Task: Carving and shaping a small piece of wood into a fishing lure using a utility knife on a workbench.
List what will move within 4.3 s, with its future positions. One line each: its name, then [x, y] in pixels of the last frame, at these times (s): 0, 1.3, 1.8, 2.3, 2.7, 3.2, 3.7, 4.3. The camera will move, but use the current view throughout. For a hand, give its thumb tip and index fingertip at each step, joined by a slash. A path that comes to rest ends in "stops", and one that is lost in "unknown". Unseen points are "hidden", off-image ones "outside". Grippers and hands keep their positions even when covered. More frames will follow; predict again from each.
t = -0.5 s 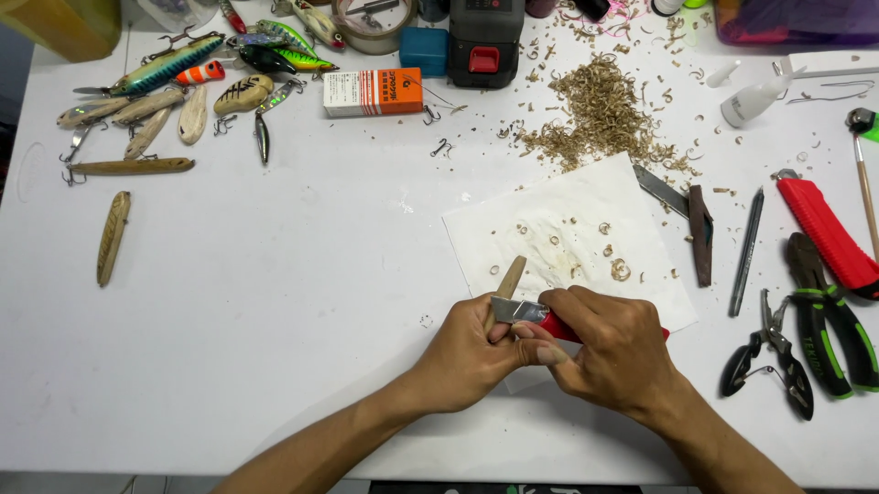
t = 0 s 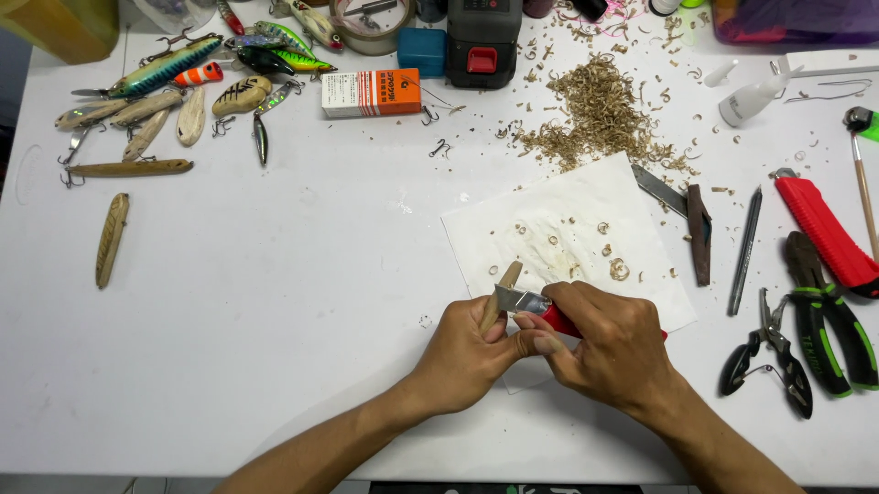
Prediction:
red utility knife: [563, 318] [590, 257] [579, 313] [576, 316] [574, 314] [584, 309] [574, 313] [575, 311]
left hand: [551, 336]/[539, 334] [424, 247]/[479, 326] [544, 345]/[514, 338] [547, 331]/[497, 346] [538, 326]/[486, 347] [555, 343]/[489, 341] [543, 333]/[488, 346] [560, 342]/[484, 339]
right hand: [529, 323]/[556, 316] [593, 252]/[571, 230] [542, 316]/[556, 294] [536, 312]/[555, 298] [528, 312]/[559, 305] [543, 308]/[562, 296] [525, 316]/[557, 304] [536, 312]/[557, 298]

